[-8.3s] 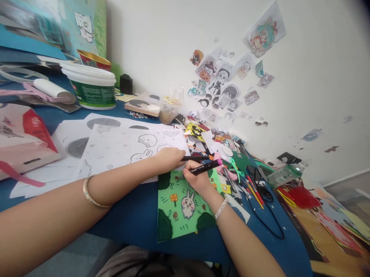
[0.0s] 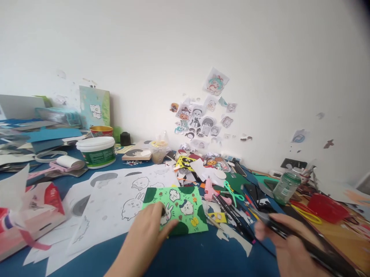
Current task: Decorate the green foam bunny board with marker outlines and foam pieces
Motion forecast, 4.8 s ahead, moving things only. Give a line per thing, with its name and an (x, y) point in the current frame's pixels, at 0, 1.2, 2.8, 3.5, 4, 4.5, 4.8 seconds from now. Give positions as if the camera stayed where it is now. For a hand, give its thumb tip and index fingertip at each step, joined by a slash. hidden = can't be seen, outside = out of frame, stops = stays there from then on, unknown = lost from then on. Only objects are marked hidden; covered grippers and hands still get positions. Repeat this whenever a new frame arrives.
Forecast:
green foam bunny board: (175, 210) (179, 223) (157, 242) (168, 241) (168, 245) (168, 251) (169, 252)
black marker with teal end: (298, 242) (220, 214) (218, 217) (230, 240) (237, 227) (186, 199) (182, 202)
black marker cap: hidden (133, 214) hidden (140, 239) hidden hidden hidden
left hand: (174, 220)/(164, 223) (151, 211)/(146, 206) (195, 272)/(193, 272) (145, 246)/(144, 244) unknown
right hand: (267, 227)/(262, 217) (206, 202)/(205, 204) (202, 226)/(208, 229) (205, 219)/(205, 216) (215, 204)/(211, 202) (170, 208)/(175, 210) (167, 210)/(172, 212)

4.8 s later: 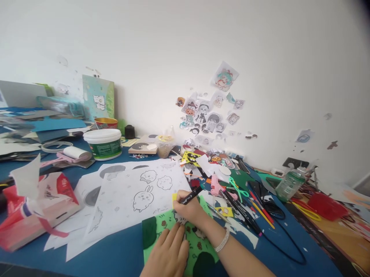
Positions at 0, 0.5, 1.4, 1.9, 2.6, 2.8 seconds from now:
green foam bunny board: (179, 242) (179, 244) (178, 238) (181, 233) stops
black marker with teal end: (191, 196) (190, 196) (198, 191) (206, 193) (198, 201) (197, 202)
left hand: outside/(186, 249) outside/(186, 250) (196, 262)/(190, 259) outside/(188, 258) (192, 269)/(191, 257) (194, 269)/(192, 259)
right hand: (177, 203)/(182, 205) (177, 202)/(183, 204) (185, 202)/(190, 202) (194, 202)/(198, 203) (184, 208)/(189, 211) (184, 208)/(190, 211)

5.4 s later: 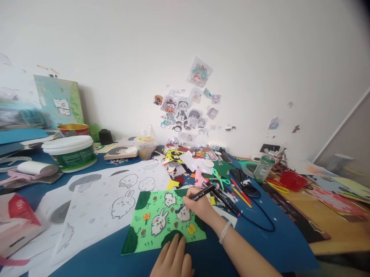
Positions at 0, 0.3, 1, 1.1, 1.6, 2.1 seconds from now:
black marker with teal end: (201, 193) (196, 195) (209, 201) stops
right hand: (185, 198)/(190, 202) (180, 201)/(186, 205) (194, 202)/(200, 206) (193, 203)/(199, 207) (195, 204)/(202, 209) (197, 209)/(203, 213)

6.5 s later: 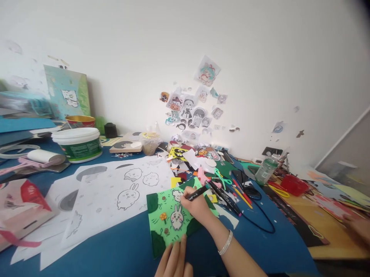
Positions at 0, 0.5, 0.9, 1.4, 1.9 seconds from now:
green foam bunny board: hidden hidden (175, 207) (181, 211) (183, 203)
black marker with teal end: (197, 193) (245, 213) (217, 222) (223, 213) (232, 218)
right hand: (183, 196)/(189, 200) (221, 194)/(219, 197) (207, 204)/(205, 202) (212, 205)/(212, 198) (218, 203)/(217, 197)

